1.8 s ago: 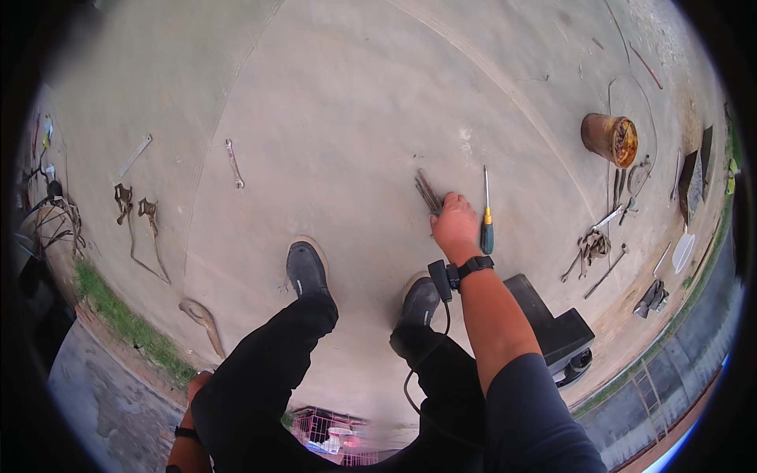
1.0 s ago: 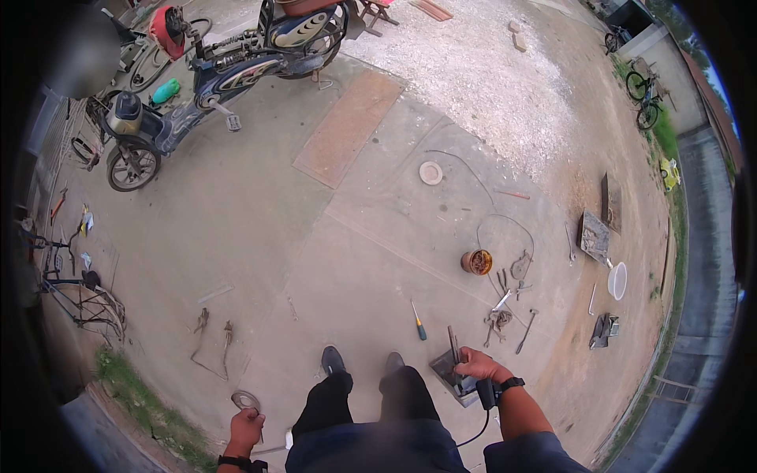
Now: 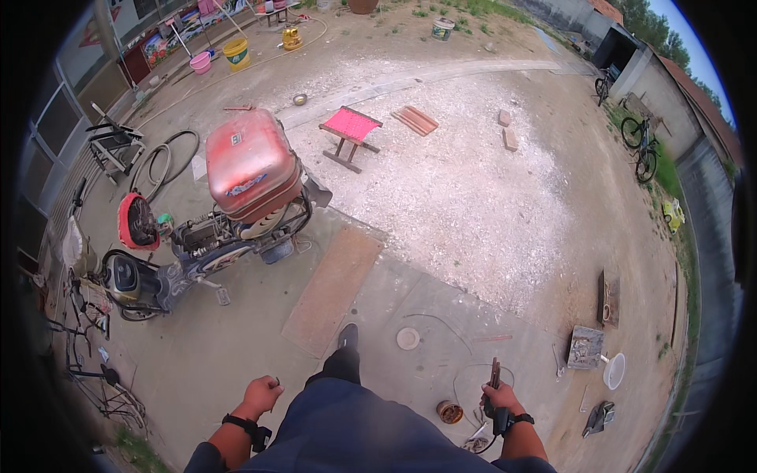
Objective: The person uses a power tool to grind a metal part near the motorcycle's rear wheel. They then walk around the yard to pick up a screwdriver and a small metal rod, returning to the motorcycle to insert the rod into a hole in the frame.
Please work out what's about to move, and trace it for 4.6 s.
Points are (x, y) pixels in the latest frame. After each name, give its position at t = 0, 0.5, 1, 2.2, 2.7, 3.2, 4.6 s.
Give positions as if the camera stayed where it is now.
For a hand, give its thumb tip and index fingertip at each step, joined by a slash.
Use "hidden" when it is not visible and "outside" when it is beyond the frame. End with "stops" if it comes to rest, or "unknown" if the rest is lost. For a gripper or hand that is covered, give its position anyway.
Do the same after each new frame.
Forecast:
hex key set in green holder: (494, 378) (505, 324) (516, 182) (437, 72) (391, 59) (377, 59) (402, 66)
L-shaped hex key: (278, 380) (312, 256) (349, 182) (369, 100) (385, 61) (375, 60) (405, 75)
left hand: (282, 389)/(276, 388) (316, 264)/(309, 264) (354, 183)/(347, 188) (363, 96)/(361, 102) (378, 61)/(377, 63) (371, 60)/(369, 61) (363, 144)/(353, 153)
right hand: (482, 387)/(483, 390) (493, 330)/(494, 335) (509, 188)/(510, 192) (438, 75)/(437, 78) (397, 58)/(392, 61) (382, 57)/(379, 62) (408, 68)/(411, 67)

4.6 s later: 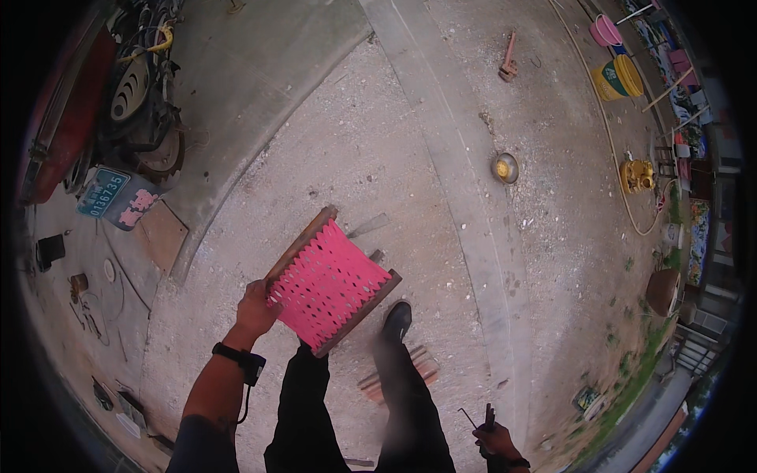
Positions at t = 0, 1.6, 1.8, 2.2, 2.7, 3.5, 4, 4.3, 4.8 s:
hex key set in green holder: (490, 420) outside outside outside outside outside (218, 3) outside outside
folding stool with pink seat: (331, 281) (207, 329) (210, 311) (161, 106) outside outside (272, 8) stops
L-shaped hex key: (467, 417) outside outside outside outside (236, 1) (223, 11) (215, 7) outside
left hand: (280, 306)/(266, 280) (216, 364)/(221, 374) (237, 351)/(242, 363) (284, 131)/(298, 178) outside (344, 36)/(349, 47) (315, 78)/(319, 87) (249, 97)/(250, 105) outside
right hand: (475, 432)/(477, 435) (504, 1)/(508, 2) outside outside outside outside (221, 1)/(224, 4) outside outside

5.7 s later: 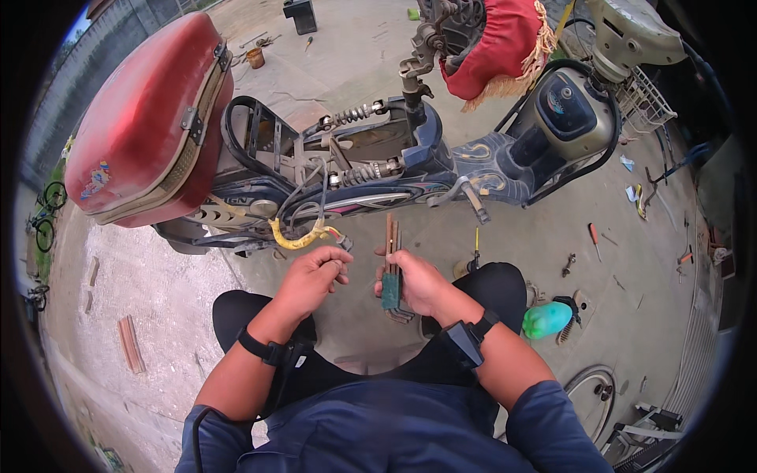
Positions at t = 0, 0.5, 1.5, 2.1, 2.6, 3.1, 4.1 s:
hex key set in green holder: (393, 272) (393, 259) (393, 260) (410, 243) (418, 207) (418, 200) (416, 207)
L-shaped hex key: (344, 260) (367, 294) (371, 272) hidden hidden hidden hidden
left hand: (338, 263)/(349, 260) (384, 302)/(376, 294) (368, 262)/(371, 271) (376, 261)/(379, 265) (379, 267)/(381, 268) stops
right hand: (390, 256)/(377, 254) (383, 241)/(386, 253) (398, 242)/(393, 254) (420, 224)/(409, 233) (433, 191)/(422, 195) stops

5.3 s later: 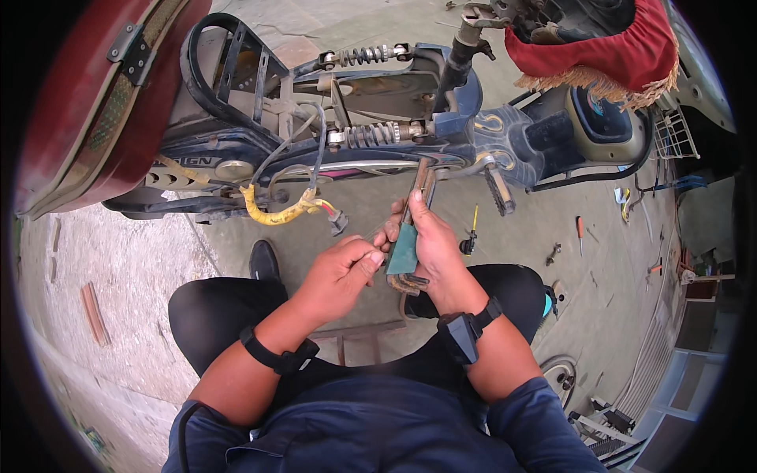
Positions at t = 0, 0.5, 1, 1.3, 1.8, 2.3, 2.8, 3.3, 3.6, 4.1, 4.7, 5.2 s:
hex key set in green holder: (407, 236) (406, 236) (409, 234) (411, 236) (412, 233) (442, 222) (426, 248) (399, 270) (408, 253) (389, 257) (384, 253) (364, 255)
L-shaped hex key: hidden hidden hidden hidden hidden (371, 266) (377, 235) (359, 245) (372, 244) hidden hidden hidden
L-shaped hex key: (389, 242) (390, 243) (393, 242) (395, 245) (396, 249) (403, 275) (382, 249) (370, 255) (390, 250) (382, 224) (373, 228) (426, 161)
left hand: (380, 259)/(379, 263) (376, 260)/(378, 270) (375, 257)/(379, 271) (380, 259)/(379, 272) (381, 264)/(381, 277) (379, 295)/(376, 303) (347, 252)/(355, 271) (347, 230)/(359, 252) (377, 259)/(378, 267) (393, 283)/(391, 292) (380, 280)/(383, 286) (357, 292)/(370, 289)
right hand: (421, 189)/(392, 208) (419, 187)/(390, 205) (425, 185)/(392, 199) (425, 188)/(395, 201) (427, 185)/(400, 198) (463, 177)/(438, 187) (405, 234)/(401, 227) (379, 258)/(372, 252) (396, 227)/(392, 224) (385, 228)/(372, 231) (393, 238)/(382, 228) (425, 170)/(419, 170)

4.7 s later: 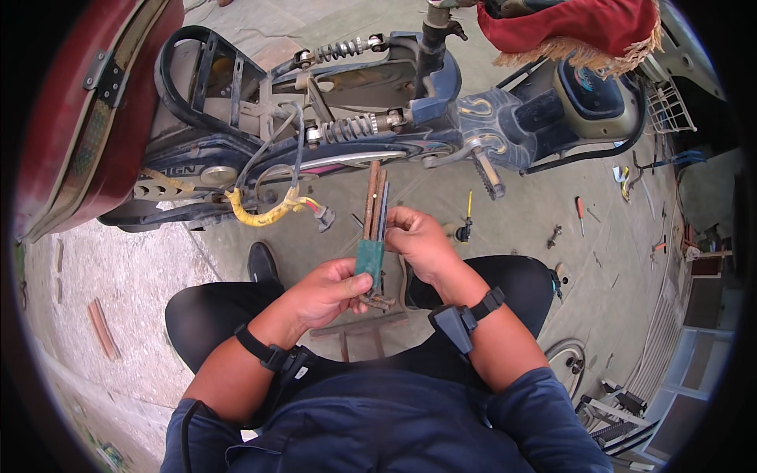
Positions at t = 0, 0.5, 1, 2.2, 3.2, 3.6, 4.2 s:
hex key set in green holder: (371, 246) (350, 249) (335, 256) (329, 262) (333, 261) (334, 261) (354, 268)
L-shaped hex key: (361, 221) (409, 150) (395, 167) (389, 152) (400, 141) stops
left hand: (368, 274)/(373, 279) (345, 287)/(359, 283) (331, 294)/(345, 286) (328, 301)/(340, 293) (331, 298)/(339, 294) (336, 293)/(340, 295) (349, 291)/(338, 298)
right hand: (382, 230)/(370, 221) (407, 159)/(402, 160) (409, 148)/(400, 154) (398, 143)/(387, 147) (392, 145)/(385, 149) (381, 156)/(380, 155) (400, 166)/(406, 156)

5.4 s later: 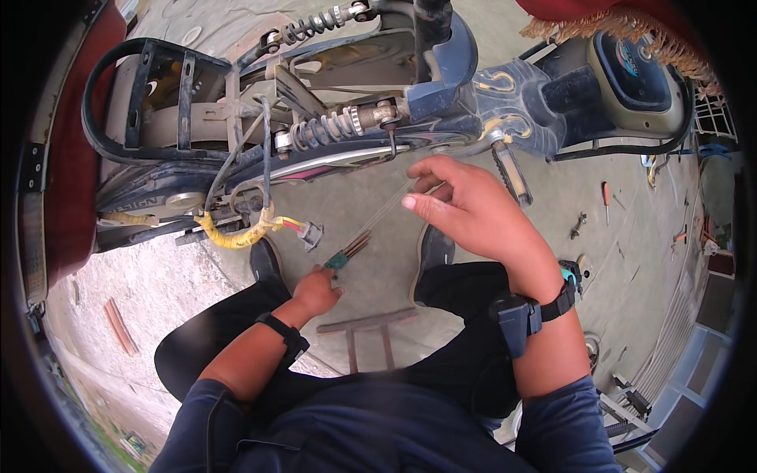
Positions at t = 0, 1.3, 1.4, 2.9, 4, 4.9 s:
L-shaped hex key: (392, 144) (385, 160) (386, 161) (373, 155) stops
left hand: (340, 290)/(333, 275) (378, 182)/(374, 172) (378, 186)/(374, 177) (350, 165)/(336, 159) (353, 167)/(345, 162) (366, 165)/(343, 170)
right hand: (411, 203)/(418, 176) (437, 153)/(441, 138) (439, 150)/(443, 136) (376, 137)/(360, 158) (369, 138)/(361, 161) (376, 138)/(368, 162)

